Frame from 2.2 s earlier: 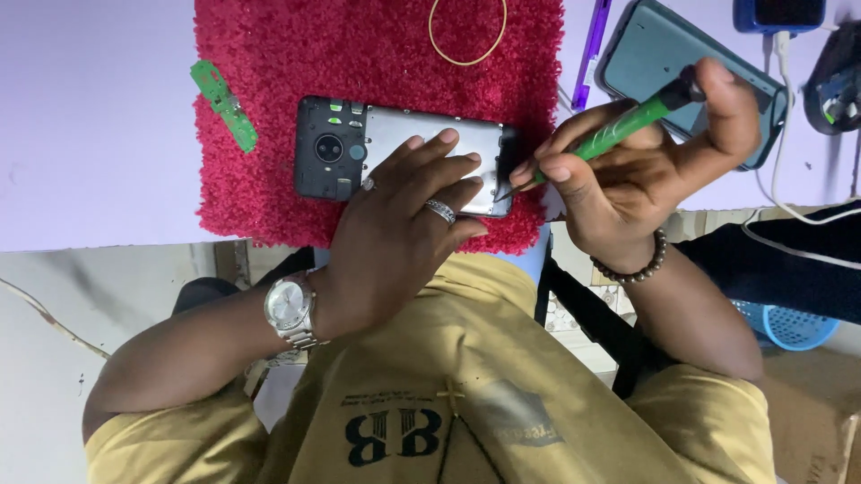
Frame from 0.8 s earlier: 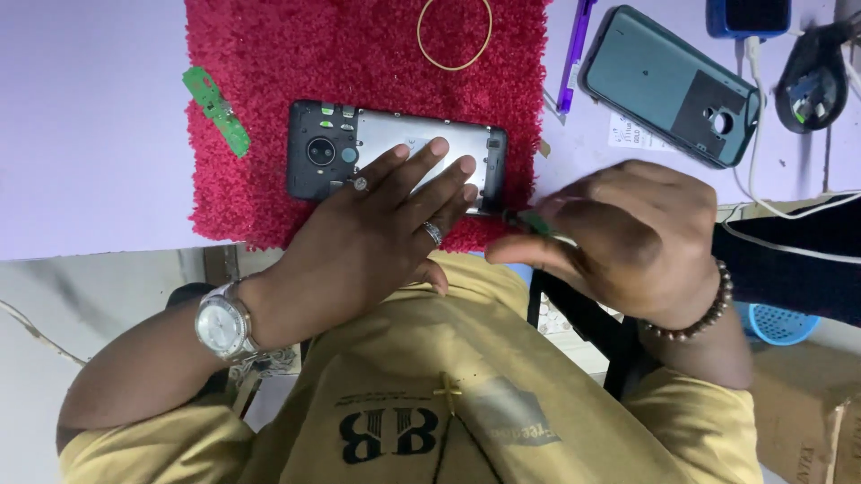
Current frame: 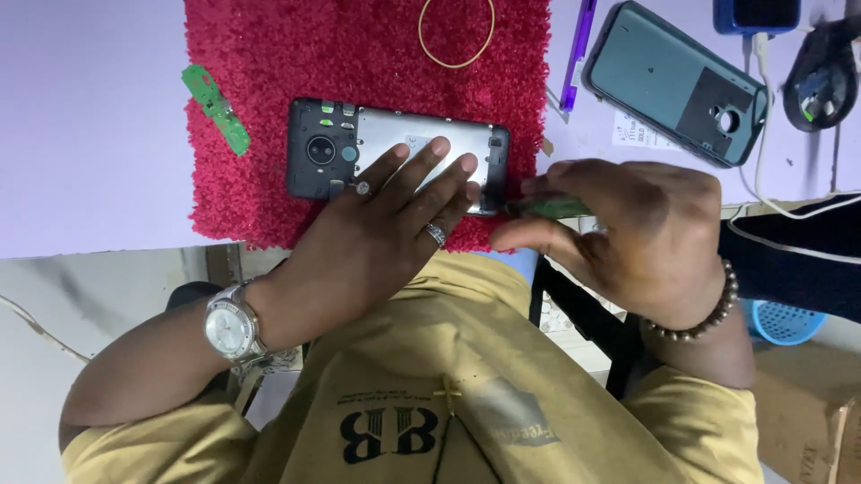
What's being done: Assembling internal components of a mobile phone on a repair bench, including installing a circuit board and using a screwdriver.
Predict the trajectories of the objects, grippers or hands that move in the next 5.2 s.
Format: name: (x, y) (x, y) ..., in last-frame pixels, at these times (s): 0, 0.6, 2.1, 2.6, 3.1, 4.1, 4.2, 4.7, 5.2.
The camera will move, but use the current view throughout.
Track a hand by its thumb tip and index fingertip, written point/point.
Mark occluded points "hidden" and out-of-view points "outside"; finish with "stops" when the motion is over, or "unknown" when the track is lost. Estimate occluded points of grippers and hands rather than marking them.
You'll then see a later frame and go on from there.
green precision screwdriver with black cap: (549, 207) (522, 208) hidden hidden hidden (592, 92) (592, 92) (590, 98) (595, 102)
left hand: (422, 224)/(465, 186) (422, 219)/(466, 188) (415, 220)/(471, 200) (428, 218)/(473, 196) (447, 279)/(476, 199) (484, 198)/(469, 202) (484, 201)/(470, 206) (482, 195)/(468, 201) (487, 203)/(476, 198)
right hand: (502, 255)/(515, 189) (493, 249)/(536, 211) unknown

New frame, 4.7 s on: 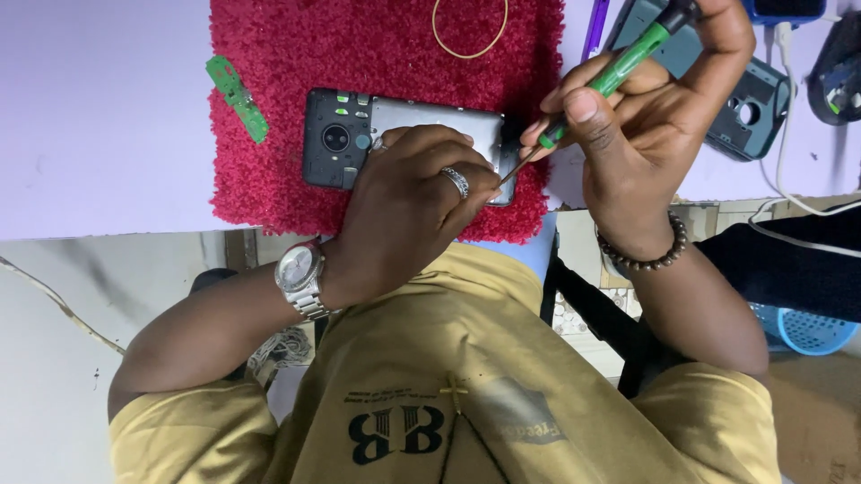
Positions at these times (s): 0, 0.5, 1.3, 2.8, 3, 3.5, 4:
green precision screwdriver with black cap: (603, 83) (607, 87) (608, 126) (562, 188) (573, 213) (580, 206) (587, 213)
left hand: (495, 183)/(481, 189) (499, 190)/(488, 186) (496, 210)/(494, 172) (390, 187)/(453, 115) (411, 199)/(437, 97) (413, 200)/(441, 108) (417, 193)/(436, 106)
right hand: (573, 90)/(685, 5) (570, 95)/(695, 10) (561, 146)/(682, 58) (554, 223)/(573, 174) (567, 269)/(597, 221) (550, 246)/(606, 229) (579, 241)/(597, 230)

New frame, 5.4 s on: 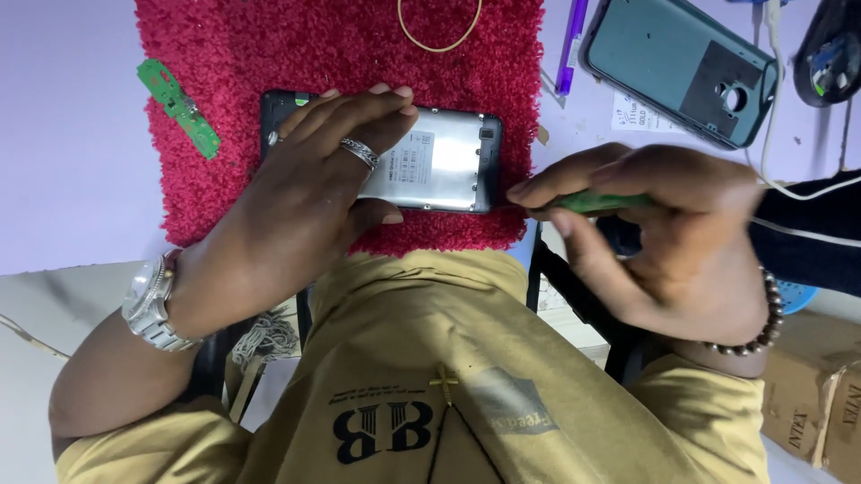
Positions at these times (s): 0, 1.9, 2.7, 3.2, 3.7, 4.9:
green precision screwdriver with black cap: (585, 202) hidden (539, 139) (514, 148) (498, 214) (497, 215)

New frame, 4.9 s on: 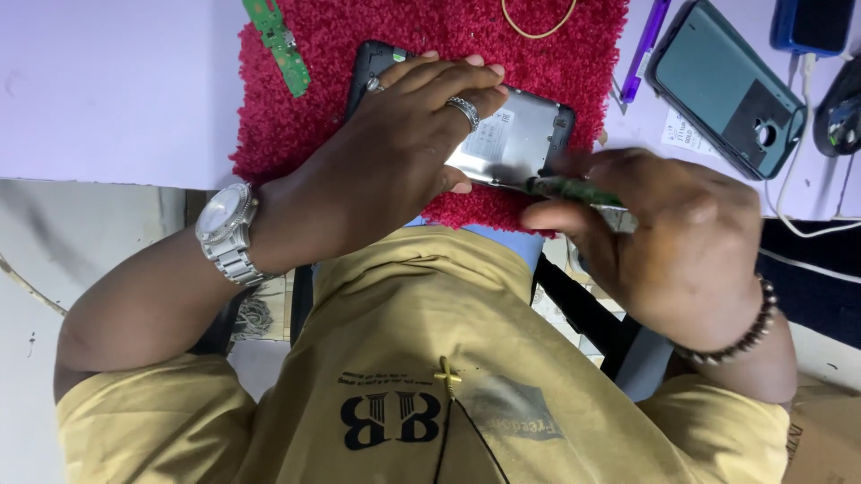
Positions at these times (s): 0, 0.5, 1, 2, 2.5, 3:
green precision screwdriver with black cap: (579, 192) (579, 203) (590, 197) (592, 185) stops
left hand: (467, 188)/(500, 105) (467, 185)/(501, 110) (468, 188)/(500, 105) (466, 174)/(502, 103) (462, 182)/(494, 37) (463, 185)/(497, 61)
right hand: (525, 216)/(585, 176) (524, 232)/(575, 183) (532, 218)/(558, 183) (564, 199)/(617, 177) (543, 210)/(647, 168) (539, 194)/(613, 160)

